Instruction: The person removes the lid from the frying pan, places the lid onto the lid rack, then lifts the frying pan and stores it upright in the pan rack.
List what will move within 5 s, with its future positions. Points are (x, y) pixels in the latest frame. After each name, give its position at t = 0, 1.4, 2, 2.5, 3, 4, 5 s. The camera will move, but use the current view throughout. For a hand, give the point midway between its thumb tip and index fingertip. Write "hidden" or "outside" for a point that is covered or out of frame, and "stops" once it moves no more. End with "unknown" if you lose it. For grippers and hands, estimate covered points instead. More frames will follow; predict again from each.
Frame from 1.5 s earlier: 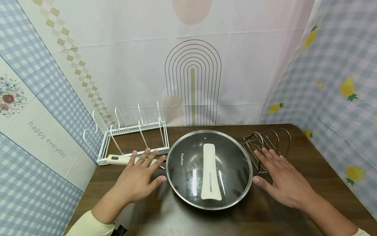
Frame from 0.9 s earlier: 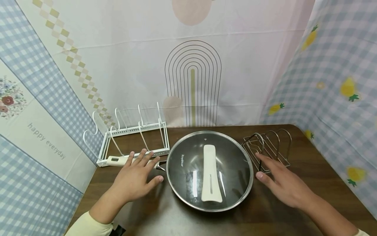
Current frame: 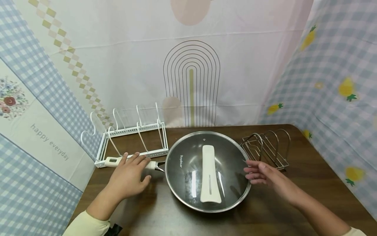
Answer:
left hand: (151, 166) (146, 165) (141, 166) stops
right hand: (255, 162) (244, 166) (239, 168) (235, 168) (230, 169) (220, 172) (212, 176)

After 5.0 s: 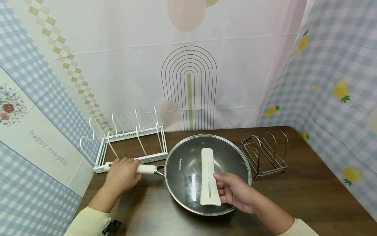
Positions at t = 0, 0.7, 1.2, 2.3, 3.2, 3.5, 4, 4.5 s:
right hand: (211, 179) (206, 179) (205, 180) (201, 183) (203, 179) (205, 176) (205, 176) (203, 179)

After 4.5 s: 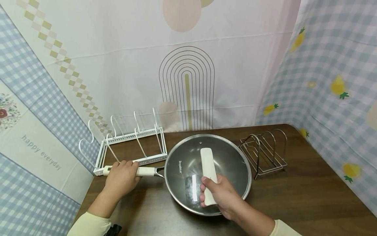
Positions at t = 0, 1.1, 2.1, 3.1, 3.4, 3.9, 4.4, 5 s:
glass lid with white handle: (208, 174) (212, 171) (218, 167) (225, 160) (227, 158) (231, 154) (233, 150) (235, 147)
left hand: (138, 173) (138, 173) (150, 169) (164, 173) (167, 174) (172, 176) (178, 177) (182, 179)
right hand: (203, 179) (205, 178) (209, 177) (215, 176) (216, 176) (220, 175) (222, 173) (225, 171)

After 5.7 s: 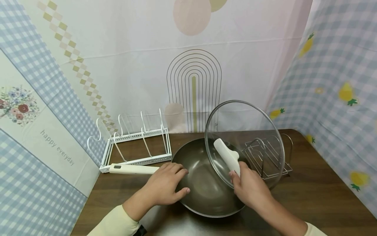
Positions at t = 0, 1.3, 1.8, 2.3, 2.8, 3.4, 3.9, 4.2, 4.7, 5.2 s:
glass lid with white handle: (245, 147) (252, 141) (254, 141) (256, 141) (259, 139) (263, 137) (265, 136) (268, 135) (270, 133) (274, 132)
left hand: (190, 180) (199, 179) (201, 178) (205, 176) (209, 175) (213, 174) (215, 174) (216, 173) (219, 172) (223, 170)
right hand: (234, 171) (240, 167) (242, 167) (244, 167) (246, 166) (248, 164) (250, 163) (252, 163) (254, 160) (257, 159)

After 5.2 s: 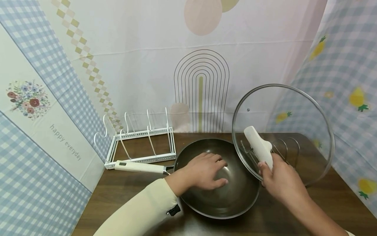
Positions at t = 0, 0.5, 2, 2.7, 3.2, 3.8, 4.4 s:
glass lid with white handle: (283, 135) (287, 133) (298, 130) (302, 127) (307, 126) (313, 123) (319, 122)
left hand: (228, 172) (231, 171) (241, 168) (243, 165) (246, 165) (248, 164) (250, 163)
right hand: (264, 162) (267, 160) (274, 158) (276, 154) (279, 153) (284, 151) (288, 149)

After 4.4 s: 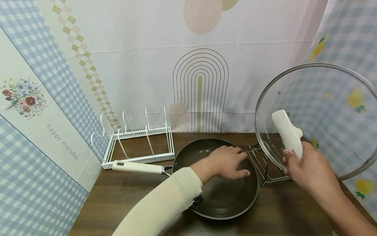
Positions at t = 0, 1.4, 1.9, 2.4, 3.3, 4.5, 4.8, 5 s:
glass lid with white handle: (319, 122) (330, 118) (332, 120) (330, 122) (328, 125) (328, 126) (325, 127) (325, 128)
right hand: (288, 149) (296, 147) (297, 147) (296, 149) (297, 151) stops

